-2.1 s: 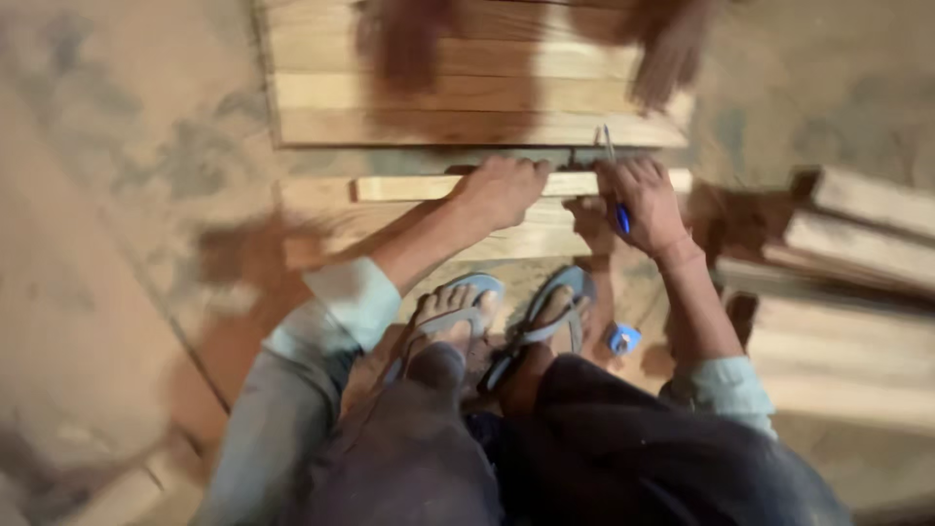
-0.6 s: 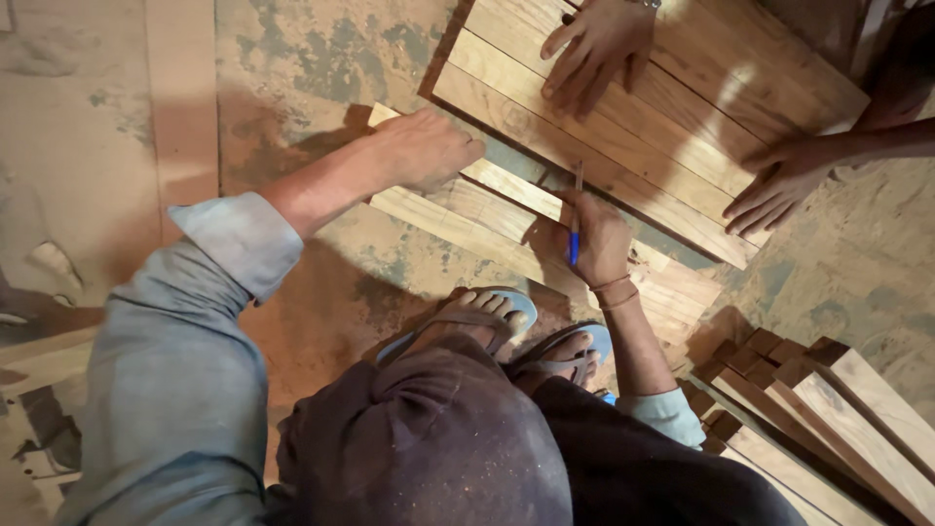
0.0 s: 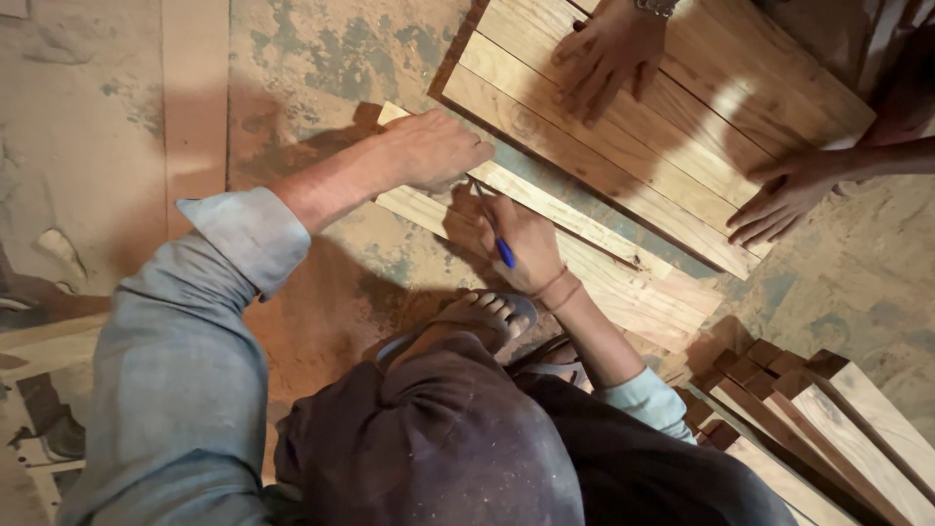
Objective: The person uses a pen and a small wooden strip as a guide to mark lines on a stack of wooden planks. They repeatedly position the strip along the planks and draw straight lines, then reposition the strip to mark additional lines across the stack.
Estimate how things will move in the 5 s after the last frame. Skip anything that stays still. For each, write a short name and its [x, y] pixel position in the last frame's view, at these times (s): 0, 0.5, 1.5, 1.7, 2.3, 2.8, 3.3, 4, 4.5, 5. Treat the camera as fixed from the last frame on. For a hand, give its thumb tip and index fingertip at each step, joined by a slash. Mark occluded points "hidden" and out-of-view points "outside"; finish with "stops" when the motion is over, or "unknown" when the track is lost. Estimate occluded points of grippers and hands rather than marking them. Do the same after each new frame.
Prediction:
blue pen: [495, 231] [587, 275] [537, 253] [536, 250] [553, 246] [564, 244] [560, 249] [562, 249] [557, 247] [555, 263]
narrow wooden guide strip: [514, 187] [506, 195] [459, 203] [459, 194] [477, 196] [489, 194] [487, 197] stops
left hand: [460, 167]/[474, 153] [443, 186]/[465, 163] [409, 202]/[429, 177] [414, 189]/[436, 164] [419, 181]/[431, 165] [424, 172]/[438, 162] [425, 171]/[439, 162] [421, 176]/[434, 169] [413, 175]/[431, 166] [412, 172]/[426, 167]
right hand: [483, 221]/[487, 204] [571, 255]/[579, 237] [527, 252]/[534, 223] [527, 244]/[532, 218] [542, 243]/[547, 217] [552, 241]/[557, 216] [553, 242]/[554, 215] [555, 251]/[554, 220] [554, 249]/[549, 219] [527, 252]/[544, 229]

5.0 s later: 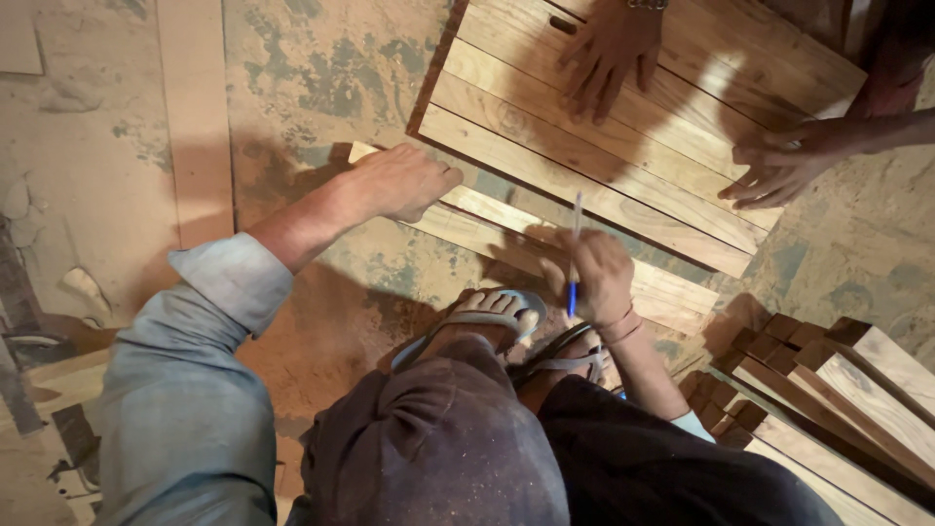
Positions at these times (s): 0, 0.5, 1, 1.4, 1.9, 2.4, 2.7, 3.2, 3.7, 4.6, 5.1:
blue pen: [574, 266] [477, 255] [660, 285] [711, 295] [704, 280] [705, 267] [703, 269] [683, 330] [727, 326] [682, 284] [677, 281]
narrow wooden guide strip: [491, 209] [486, 209] [544, 224] [624, 255] [617, 240] [614, 231] [613, 233] [604, 234] [601, 229] [596, 248] [584, 246]
left hand: [421, 189]/[434, 183] [420, 193]/[435, 182] [467, 209]/[484, 191] [549, 240]/[565, 227] [539, 228]/[557, 209] [575, 226]/[591, 214] [572, 230]/[586, 218] [572, 226]/[584, 217] [570, 221]/[580, 214] [557, 244]/[578, 232] [541, 244]/[559, 228]
right hand: [545, 258]/[560, 232] [463, 246]/[465, 228] [647, 274]/[660, 246] [699, 283]/[704, 261] [678, 274]/[685, 250] [683, 258]/[691, 234] [691, 252]/[689, 232] [673, 304]/[677, 291] [725, 299]/[727, 291] [675, 281]/[680, 248] [670, 272]/[668, 251]

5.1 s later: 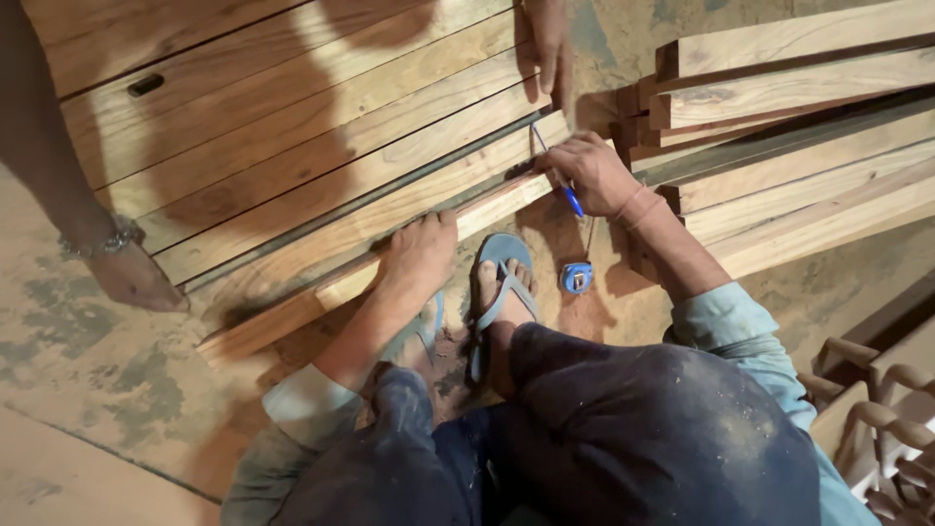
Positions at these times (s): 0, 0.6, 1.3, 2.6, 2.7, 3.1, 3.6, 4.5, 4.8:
blue pen: [562, 178] [567, 172] [606, 215] [361, 279] [362, 281] [360, 284] [361, 277] [383, 323] [466, 296]
narrow wooden guide strip: [470, 219] [477, 213] [479, 212] [264, 331] [267, 332] [266, 336] [264, 333] [281, 329] [289, 327]
left hand: [441, 247]/[441, 220] [447, 249]/[446, 217] [447, 244]/[447, 220] [267, 330]/[262, 302] [268, 335]/[262, 306] [276, 328]/[264, 313] [271, 320]/[270, 303] [285, 321]/[286, 305] [292, 329]/[285, 306]
right hand: [551, 176]/[533, 161] [556, 169]/[534, 154] [585, 198]/[581, 191] [358, 282]/[322, 271] [359, 282]/[326, 273] [355, 295]/[323, 276] [362, 281]/[324, 269] [368, 324]/[350, 310] [438, 300]/[427, 286]

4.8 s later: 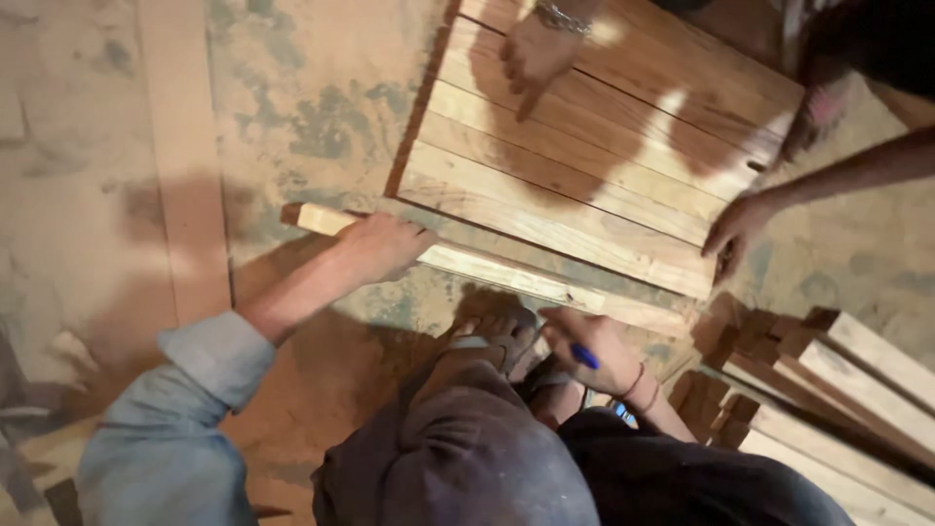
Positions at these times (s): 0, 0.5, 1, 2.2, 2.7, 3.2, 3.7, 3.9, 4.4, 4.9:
blue pen: [573, 346] [653, 380] [631, 392] [693, 210] [749, 201] [761, 214] [758, 210] stops
narrow wooden guide strip: [450, 257] [464, 266] [450, 267] [451, 333] [497, 328] stops
wooden plank with mortise slots: [621, 113] [621, 113] [621, 113] [621, 113] [594, 116] [608, 112] [610, 108] [606, 109] stops
left hand: [411, 261]/[424, 242] [424, 281]/[436, 257] [408, 267]/[418, 249] [435, 355]/[446, 328] [467, 250]/[474, 215] [440, 58]/[425, 17] [439, 20]/outside [440, 22]/outside [441, 23]/outside [446, 23]/[424, 6]
right hand: [551, 332]/[546, 315] [636, 361]/[644, 348] [620, 376]/[630, 365] [681, 200]/[702, 172] [753, 170]/[763, 167] [768, 182]/[784, 173] [766, 175]/[778, 172] [763, 175]/[776, 170] [748, 178]/[767, 174] [748, 178]/[766, 177]

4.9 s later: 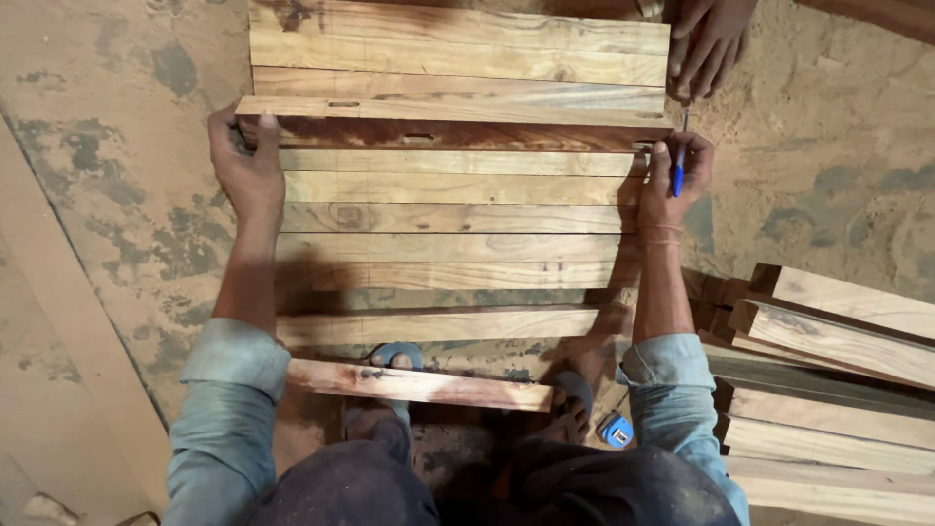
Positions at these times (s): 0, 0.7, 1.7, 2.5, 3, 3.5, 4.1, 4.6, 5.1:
blue pen: [679, 161] [666, 166] [674, 71] [663, 118] [678, 116] [672, 107] [677, 145] [662, 142] [650, 221]
wooden plank with mortise slots: [453, 124] [457, 132] [460, 143] stops
wooden plank with dark knot and grey-brown side: [460, 23] [460, 23] [441, 19] [462, 28] stops
wooden plank with grey streaks: [459, 89] [459, 89] [459, 89] [459, 89] [459, 89] [459, 89] [458, 99] [449, 113] [460, 107]
left hand: [269, 96]/[246, 87] [278, 101]/[261, 109] [294, 39]/outside [286, 67]/[255, 43] [297, 85]/[244, 59] [300, 75]/[248, 69] [302, 127]/[241, 94] [300, 129]/[239, 115] [293, 181]/[256, 159]
right hand: [661, 127]/[681, 120] [651, 130]/[668, 129] [663, 34]/outside [664, 87]/[678, 80] [651, 87]/[731, 47] [655, 71]/[687, 75] [656, 116]/[697, 121] [649, 117]/[699, 103] [649, 192]/[666, 185]

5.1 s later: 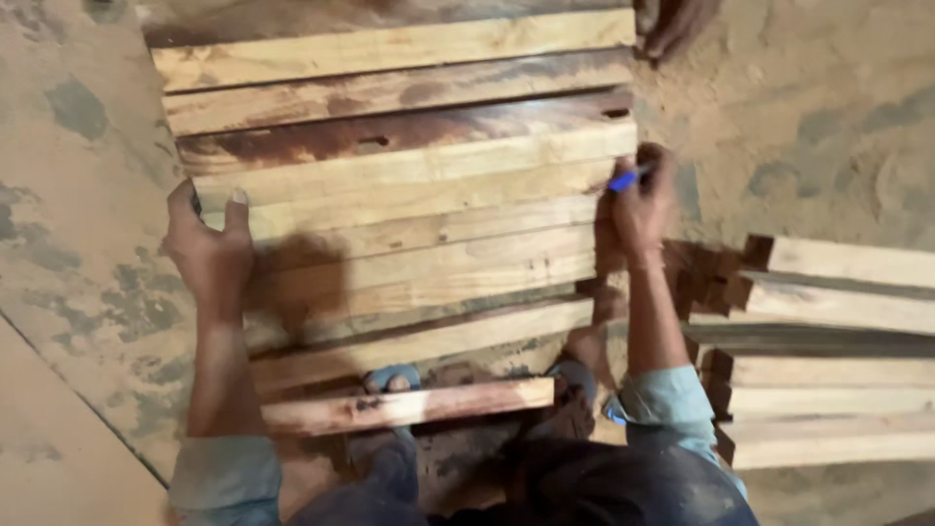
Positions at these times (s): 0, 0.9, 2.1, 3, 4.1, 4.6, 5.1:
blue pen: [628, 178] [648, 149] [635, 162] [647, 185] [635, 181] [641, 232] [642, 218]
wooden plank with reddish-brown side: [425, 262] [425, 262] [425, 262] [425, 262] [429, 250] [444, 239] [444, 239]
wooden plank with wavy grain: [428, 289] [428, 289] [428, 289] [428, 289] [428, 289] [447, 288] [446, 283]
left hand: [238, 192]/[192, 173] [273, 180]/[196, 180] [269, 190]/[217, 199] [286, 227]/[221, 242] [285, 265]/[228, 290] [288, 297]/[254, 314] [312, 315]/[255, 307]
right hand: [623, 148]/[641, 138] [616, 133]/[655, 121] [607, 144]/[642, 136] [626, 166]/[654, 163] [620, 174]/[656, 178] [623, 224]/[649, 209] [619, 226]/[661, 208]

